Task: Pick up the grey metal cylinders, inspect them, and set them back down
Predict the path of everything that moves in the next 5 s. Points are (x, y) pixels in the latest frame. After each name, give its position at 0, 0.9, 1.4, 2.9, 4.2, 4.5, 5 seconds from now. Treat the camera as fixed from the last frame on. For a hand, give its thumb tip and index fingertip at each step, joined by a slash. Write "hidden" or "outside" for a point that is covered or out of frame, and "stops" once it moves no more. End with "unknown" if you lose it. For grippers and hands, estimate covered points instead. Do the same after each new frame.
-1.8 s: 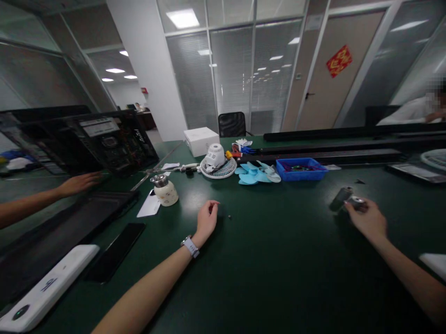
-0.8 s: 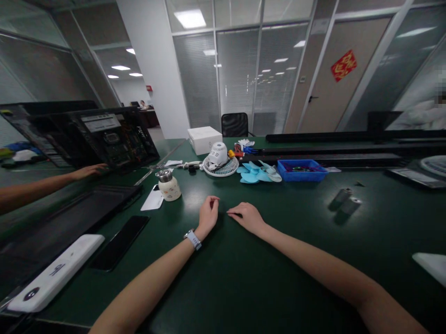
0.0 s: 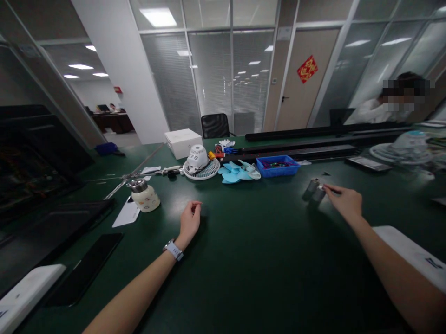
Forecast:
grey metal cylinder: (311, 188) (311, 188) (310, 193) (228, 213) (288, 183) (312, 188) (311, 189)
small dark screw: (321, 185) (319, 185) hidden (211, 209) (209, 214) stops
left hand: (199, 205)/(201, 204) (200, 205)/(203, 204) (200, 206)/(203, 205) (209, 209)/(210, 206) (194, 213)/(198, 216) stops
right hand: (326, 188)/(327, 187) (323, 189)/(327, 189) (309, 179)/(314, 176) (226, 220)/(225, 209) (282, 186)/(284, 179) (307, 187)/(311, 184) (281, 178)/(285, 168)

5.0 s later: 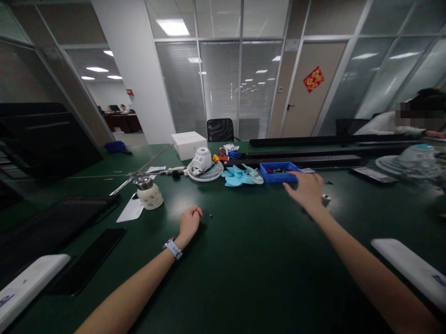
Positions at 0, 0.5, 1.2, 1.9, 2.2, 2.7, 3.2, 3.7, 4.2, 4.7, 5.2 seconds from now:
grey metal cylinder: (325, 200) (325, 200) (325, 200) (325, 200) (322, 201) (238, 216) (230, 215) (230, 216) (229, 217) (266, 208) (321, 204)
small dark screw: (210, 214) (208, 216) (316, 187) hidden hidden hidden hidden (218, 203) (214, 210) (210, 217) (210, 217)
left hand: (197, 213)/(202, 216) (197, 213)/(202, 216) (198, 213)/(203, 217) (198, 213)/(203, 217) (198, 213)/(203, 217) (202, 213)/(209, 215) (230, 211)/(229, 206) (215, 205)/(216, 203) (213, 214)/(212, 209) (201, 208)/(202, 218) (197, 208)/(199, 217)
right hand: (283, 183)/(287, 174) (209, 215)/(209, 213) (318, 187)/(318, 186) (317, 189)/(324, 185) (320, 201)/(336, 191) (238, 222)/(242, 196) (230, 224)/(233, 202) (229, 228)/(229, 209) (229, 226)/(229, 212) (264, 214)/(265, 207) (313, 205)/(324, 199)

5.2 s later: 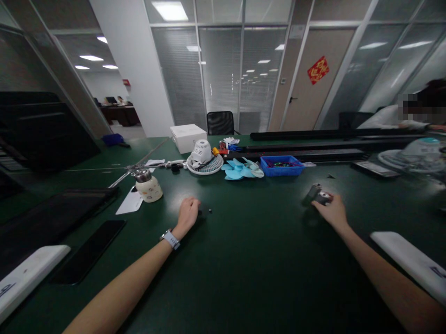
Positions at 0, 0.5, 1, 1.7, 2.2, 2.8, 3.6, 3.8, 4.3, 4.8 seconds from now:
grey metal cylinder: (314, 192) (314, 192) (314, 192) (314, 192) (300, 184) (228, 208) (229, 209) (228, 209) (261, 191) (285, 189)
small dark screw: (210, 211) (210, 211) (295, 186) hidden hidden hidden (210, 204) (209, 205) stops
left hand: (197, 201)/(199, 210) (201, 197)/(201, 208) (202, 197)/(202, 208) (201, 198)/(202, 197) (198, 203)/(197, 203) (219, 203)/(219, 198) (208, 205)/(208, 203) (211, 208)/(209, 203) (201, 197)/(205, 199) (201, 197)/(204, 200)
right hand: (314, 199)/(325, 193) (209, 212)/(209, 206) (298, 188)/(294, 186) (319, 186)/(329, 183) (292, 180)/(304, 168) (226, 218)/(228, 192) (227, 218)/(227, 204) (227, 217)/(227, 203) (256, 196)/(261, 189) unknown

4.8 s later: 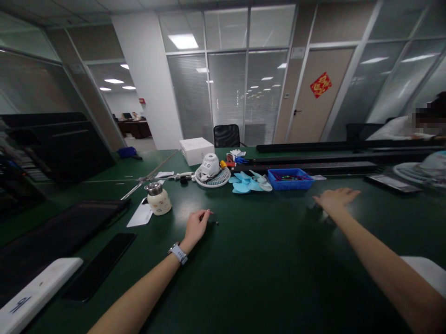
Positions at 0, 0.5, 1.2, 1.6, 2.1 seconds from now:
grey metal cylinder: (295, 204) (321, 203) stops
small dark screw: (217, 223) (217, 223) (327, 193) (323, 195) hidden

